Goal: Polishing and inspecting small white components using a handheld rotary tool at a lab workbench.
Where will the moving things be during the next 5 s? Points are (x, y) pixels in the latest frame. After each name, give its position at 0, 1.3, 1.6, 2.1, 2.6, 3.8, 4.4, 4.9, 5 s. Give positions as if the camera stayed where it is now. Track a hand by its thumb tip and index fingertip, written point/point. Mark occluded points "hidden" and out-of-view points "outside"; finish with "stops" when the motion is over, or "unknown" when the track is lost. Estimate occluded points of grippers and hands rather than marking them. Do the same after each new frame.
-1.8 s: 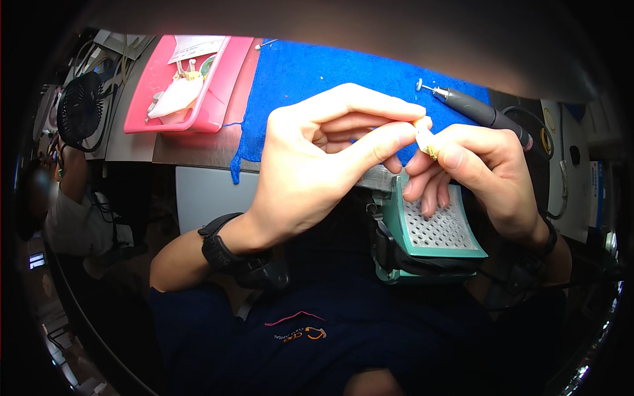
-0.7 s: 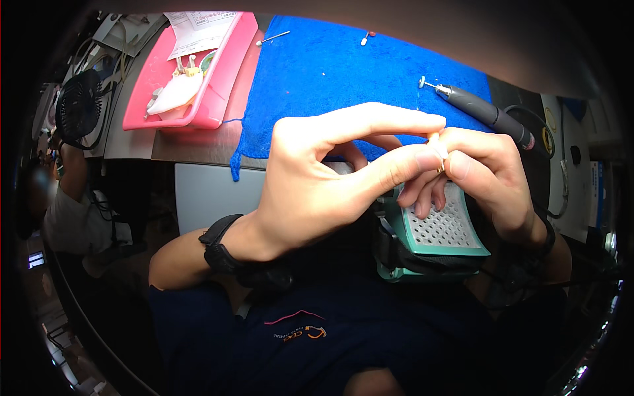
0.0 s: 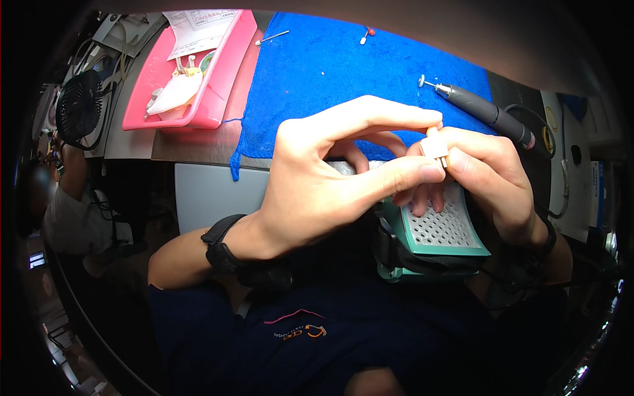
cream dental die with brass pins: (435, 148) (435, 147) (436, 148) (435, 148) (435, 146) (438, 112) (397, 104) (353, 90) (353, 90)
left hand: (410, 171)/(422, 114) (418, 178)/(424, 113) (415, 174)/(423, 116) (415, 173)/(420, 116) (413, 172)/(415, 113) (224, 122)/(229, 108) (192, 67)/(198, 55) (192, 75)/(194, 70) (194, 76)/(198, 70)
right hand: (457, 147)/(412, 174) (462, 132)/(410, 165) (462, 132)/(414, 169) (456, 137)/(420, 173) (454, 131)/(425, 171) (428, 120)/(434, 118) (395, 109)/(398, 100) (372, 78)/(357, 54) (323, 53)/(303, 33)

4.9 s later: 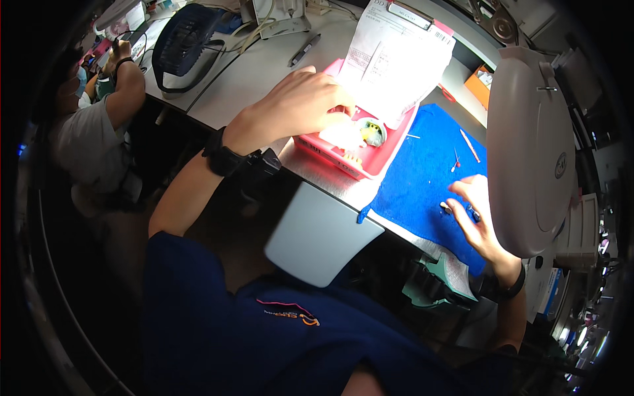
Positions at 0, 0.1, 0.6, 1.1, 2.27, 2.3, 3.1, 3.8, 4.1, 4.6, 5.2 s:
cream dental die with brass pins: hidden hidden (359, 129) (358, 129) (410, 163) (419, 171) (437, 232) hidden hidden hidden (445, 244)
left hand: (344, 118)/(340, 111) (345, 121)/(343, 114) (352, 120)/(348, 115) (342, 107)/(342, 101) (383, 155)/(384, 146) (390, 163)/(391, 154) (420, 224)/(431, 218) (427, 242)/(430, 231) (432, 238)/(434, 227) (438, 242)/(440, 232) (432, 243)/(435, 233)
right hand: (457, 204)/(458, 190) (448, 184)/(447, 169) (364, 133)/(364, 126) (364, 133)/(359, 123) (414, 163)/(404, 159) (426, 176)/(414, 171) (454, 244)/(454, 232) (468, 256)/(473, 249) (459, 254)/(461, 244) (457, 265)/(466, 255) (455, 268)/(460, 257)

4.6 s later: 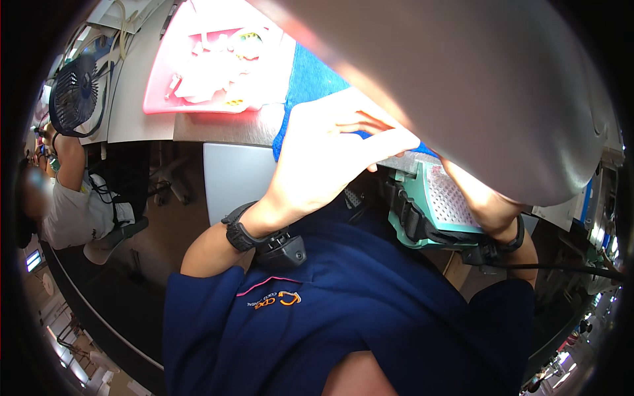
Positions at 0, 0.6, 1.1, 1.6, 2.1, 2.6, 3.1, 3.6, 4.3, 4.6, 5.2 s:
cream dental die with brass pins: hidden (427, 147) (432, 148) (432, 147) (430, 153) (430, 158) (432, 159) (435, 160) hidden hidden (440, 166)
left hand: (395, 155)/(394, 138) (383, 161)/(385, 143) (394, 162)/(396, 146) (395, 160)/(399, 144) (399, 159)/(403, 145) (403, 158)/(407, 144) (401, 154)/(408, 142) (403, 157)/(408, 146) (408, 173)/(413, 158) (420, 176)/(423, 162) (417, 172)/(420, 158)
right hand: (450, 176)/(459, 161) (451, 179)/(455, 163) (450, 174)/(450, 165) (446, 179)/(446, 166) (439, 185)/(440, 168) (436, 185)/(435, 171) (437, 191)/(437, 179) (439, 190)/(436, 178) (438, 192)/(448, 167) (432, 190)/(445, 160) (425, 187)/(442, 151)

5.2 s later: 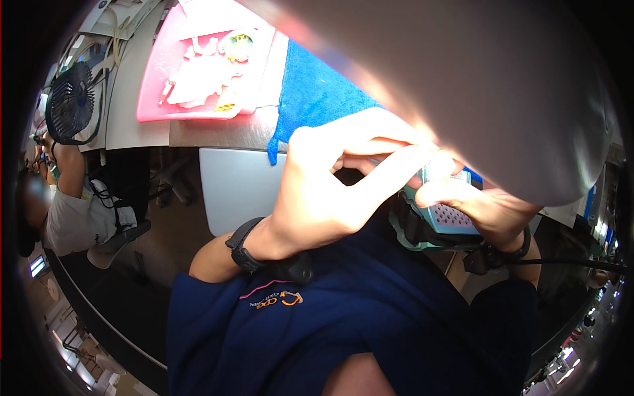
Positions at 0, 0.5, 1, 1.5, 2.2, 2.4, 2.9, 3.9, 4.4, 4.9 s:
left hand: (415, 174)/(418, 159) (408, 170)/(411, 155) (409, 170)/(411, 156) (412, 171)/(414, 158) (411, 172)/(413, 159) (412, 174)/(415, 160) (410, 176)/(414, 163) (413, 183)/(414, 170) (414, 185)/(416, 173) (416, 186)/(416, 175)
right hand: (424, 188)/(441, 151) (434, 194)/(441, 162) (446, 186)/(451, 159) (439, 199)/(429, 164) (437, 194)/(438, 160) (434, 199)/(438, 162) (424, 189)/(436, 156) (418, 194)/(434, 159) (422, 195)/(441, 159) (422, 192)/(436, 156)

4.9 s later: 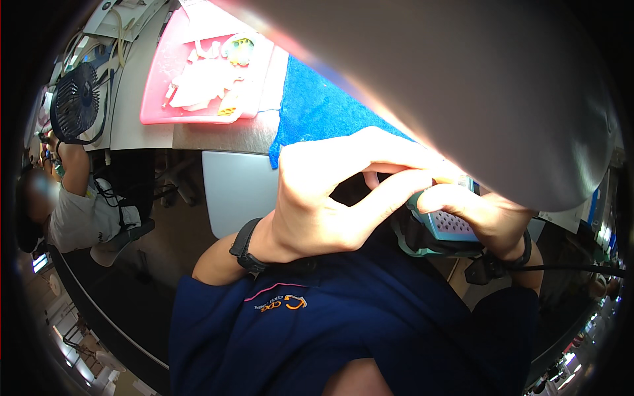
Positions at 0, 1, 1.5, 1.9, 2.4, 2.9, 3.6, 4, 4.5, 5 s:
cream dental die with brass pins: (446, 176) (440, 170) (446, 180) hidden hidden hidden hidden hidden (448, 209) (438, 190)
left hand: (417, 193)/(417, 183) (411, 191)/(411, 180) (415, 190)/(413, 182) (398, 170)/(394, 163) (438, 214)/(436, 183) (422, 187)/(418, 171) (418, 188)/(411, 166) (413, 191)/(405, 166) (413, 204)/(406, 178) (409, 182)/(407, 154)
right hand: (423, 199)/(438, 164) (436, 195)/(446, 167) (421, 203)/(437, 165) (436, 197)/(452, 175) (467, 231)/(465, 210) (478, 200)/(458, 173) (446, 194)/(441, 182) (446, 209)/(451, 180) (443, 229)/(451, 194) (443, 202)/(437, 194)

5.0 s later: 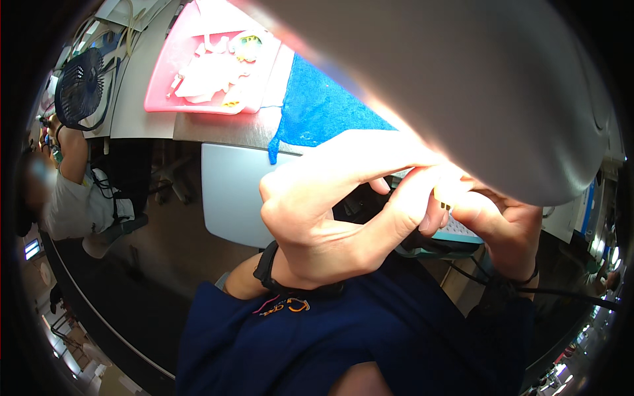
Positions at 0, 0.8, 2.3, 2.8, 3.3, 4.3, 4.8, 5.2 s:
small white dental crown: (439, 171) (434, 162) (437, 162) (432, 158) (429, 164) (422, 176) (441, 185) (430, 177)
cream dental die with brass pins: (447, 193) (441, 185) (449, 180) (445, 173) (439, 173) (450, 177) (473, 221) (453, 239)
left hand: (422, 184)/(423, 157) (404, 181)/(403, 154) (415, 193)/(413, 165) (419, 198)/(413, 164) (421, 197)/(406, 149) (403, 179)/(399, 164) (423, 196)/(410, 164) (414, 186)/(393, 180)
right hand: (451, 205)/(446, 198) (434, 200)/(434, 189) (458, 183)/(435, 191) (454, 189)/(424, 182) (456, 186)/(427, 175) (462, 172)/(448, 169) (499, 216)/(478, 203) (477, 237)/(467, 213)

